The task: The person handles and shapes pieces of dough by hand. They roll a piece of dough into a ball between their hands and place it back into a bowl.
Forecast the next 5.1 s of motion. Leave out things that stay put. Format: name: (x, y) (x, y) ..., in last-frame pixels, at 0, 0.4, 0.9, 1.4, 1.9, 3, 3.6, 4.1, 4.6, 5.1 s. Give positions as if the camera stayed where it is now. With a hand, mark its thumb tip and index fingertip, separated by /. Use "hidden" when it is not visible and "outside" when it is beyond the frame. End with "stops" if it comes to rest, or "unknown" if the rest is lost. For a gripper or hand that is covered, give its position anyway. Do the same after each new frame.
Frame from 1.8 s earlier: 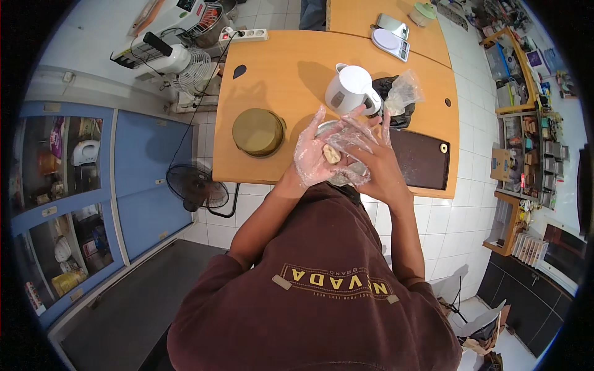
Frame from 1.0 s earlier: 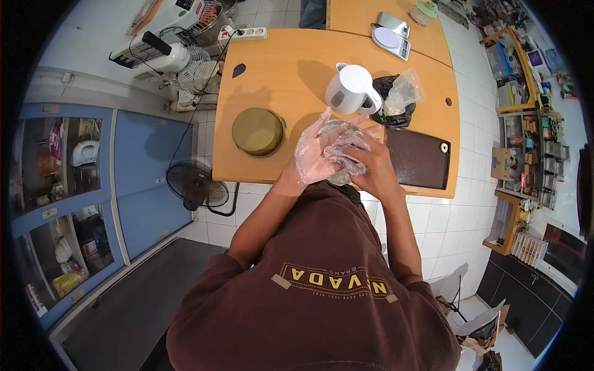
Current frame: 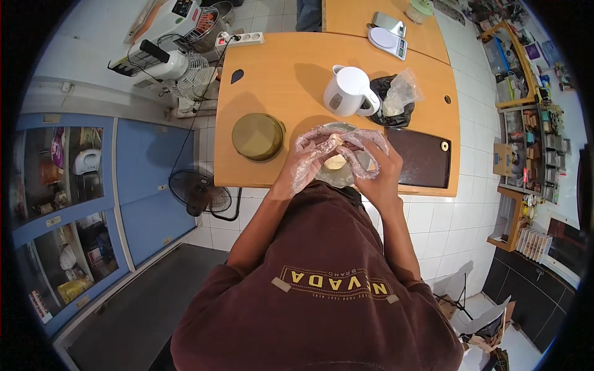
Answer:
right hand: (344, 150)/(350, 133) (348, 157)/(349, 141) (349, 154)/(349, 139) (347, 160)/(347, 141) (351, 164)/(347, 142) (348, 140)/(351, 128) (353, 151)/(355, 134) stops

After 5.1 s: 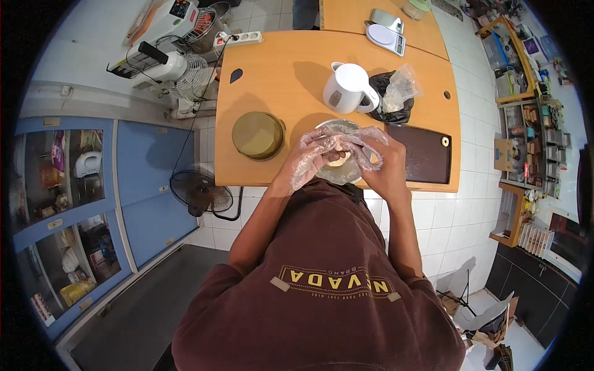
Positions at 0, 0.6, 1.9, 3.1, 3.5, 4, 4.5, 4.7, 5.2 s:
left hand: (326, 137)/(337, 130) (331, 138)/(341, 142) (325, 137)/(339, 140) (328, 147)/(339, 130) (331, 147)/(340, 131) (323, 140)/(336, 134) (325, 140)/(337, 129) (325, 140)/(334, 128) (325, 141)/(330, 128)

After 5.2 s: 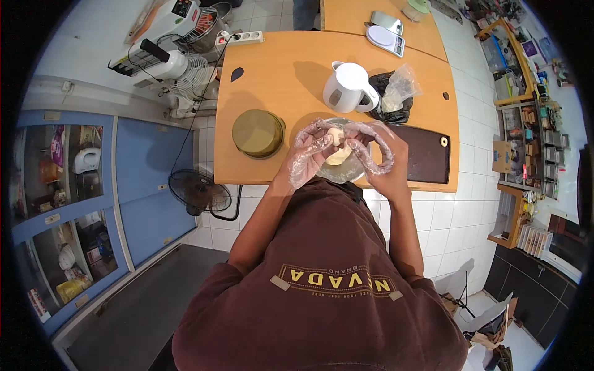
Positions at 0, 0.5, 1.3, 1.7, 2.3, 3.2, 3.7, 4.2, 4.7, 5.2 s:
small pale dough piece: (336, 136) (335, 139) (337, 143) (335, 137) (335, 140) (338, 143) (334, 144) (327, 145) (326, 144) (322, 143)
left hand: (325, 136)/(330, 123) (329, 140)/(331, 125) (327, 141)/(333, 131) (326, 142)/(330, 121) (331, 148)/(332, 127) (323, 139)/(331, 131) (306, 119)/(340, 118) (301, 98)/(353, 91) (298, 99)/(347, 87) (300, 100)/(344, 88)
right hand: (349, 146)/(353, 126) (352, 143)/(352, 130) (352, 149)/(353, 128) (348, 146)/(354, 127) (349, 151)/(355, 132) (350, 152)/(353, 133) (345, 146)/(348, 136) (339, 160)/(340, 137) (333, 142)/(372, 100) (343, 139)/(377, 100)

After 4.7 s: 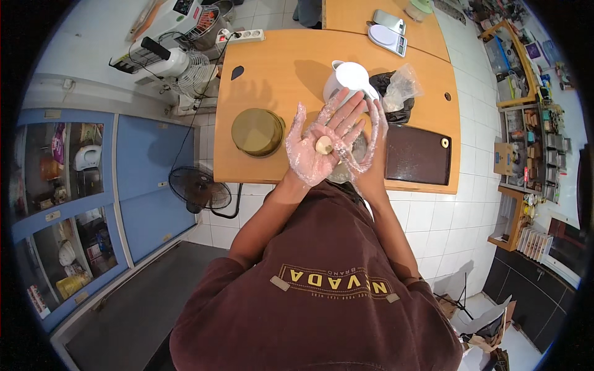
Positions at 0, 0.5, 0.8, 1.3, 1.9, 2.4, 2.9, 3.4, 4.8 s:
small pale dough piece: (324, 146) (320, 144) (327, 153) (329, 157) (321, 147) (317, 149) (324, 157) (324, 160) (341, 155)
left hand: (296, 100)/(345, 87) (298, 100)/(342, 88) (320, 110)/(360, 118) (327, 119)/(353, 123) (300, 104)/(342, 96) (299, 104)/(342, 96) (320, 112)/(358, 119) (311, 114)/(354, 114) (330, 107)/(366, 104)
right hand: (331, 143)/(371, 101) (341, 141)/(376, 101) (353, 161)/(346, 137) (346, 163)/(335, 146) (338, 161)/(338, 136) (335, 167)/(334, 138) (343, 163)/(334, 143) (341, 167)/(331, 148) (357, 169)/(354, 142)

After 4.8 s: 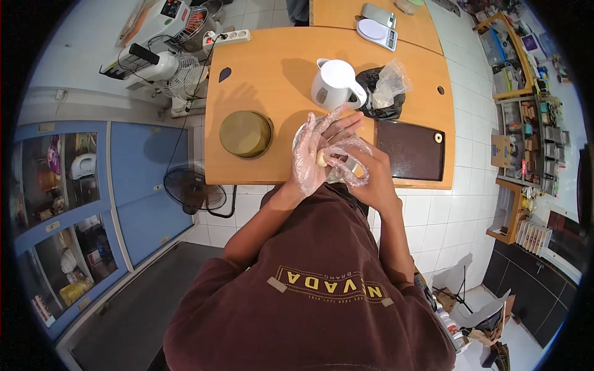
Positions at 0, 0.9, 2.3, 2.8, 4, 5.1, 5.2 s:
small pale dough piece: (322, 159) (321, 154) (325, 160) hidden (333, 165) (332, 173) (339, 175)
left hand: (308, 111)/(347, 105) (302, 111)/(344, 101) (290, 115)/(329, 94) (306, 130)/(330, 94) (277, 143)/(291, 89) (288, 164)/(290, 96) (302, 171)/(305, 107)
right hand: (340, 172)/(335, 144) (339, 170)/(339, 141) (321, 160)/(323, 112) (314, 150)/(316, 98) (344, 163)/(328, 107) (358, 165)/(330, 109) unknown

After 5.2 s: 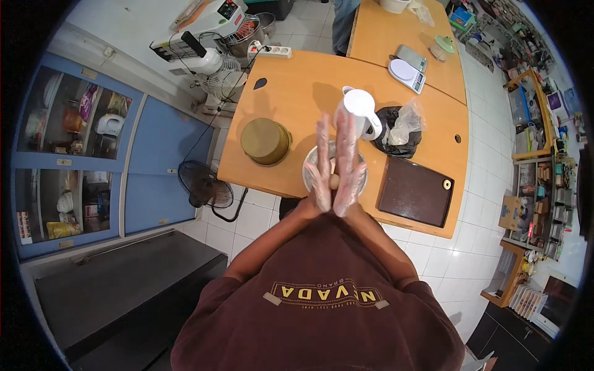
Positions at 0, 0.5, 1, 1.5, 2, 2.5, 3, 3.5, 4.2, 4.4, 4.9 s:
small pale dough piece: (334, 182) (336, 184) (342, 182) (344, 175) (334, 163) (334, 166) (335, 163) (330, 167) stops
left hand: (300, 166)/(319, 117) (302, 166)/(327, 119) (312, 172)/(330, 116) (311, 150)/(341, 121) (313, 123)/(355, 119) (307, 126)/(348, 117) (302, 126)/(343, 117) (301, 125)/(344, 117) (299, 126)/(347, 113) (297, 128)/(346, 114) (280, 132)/(332, 109)

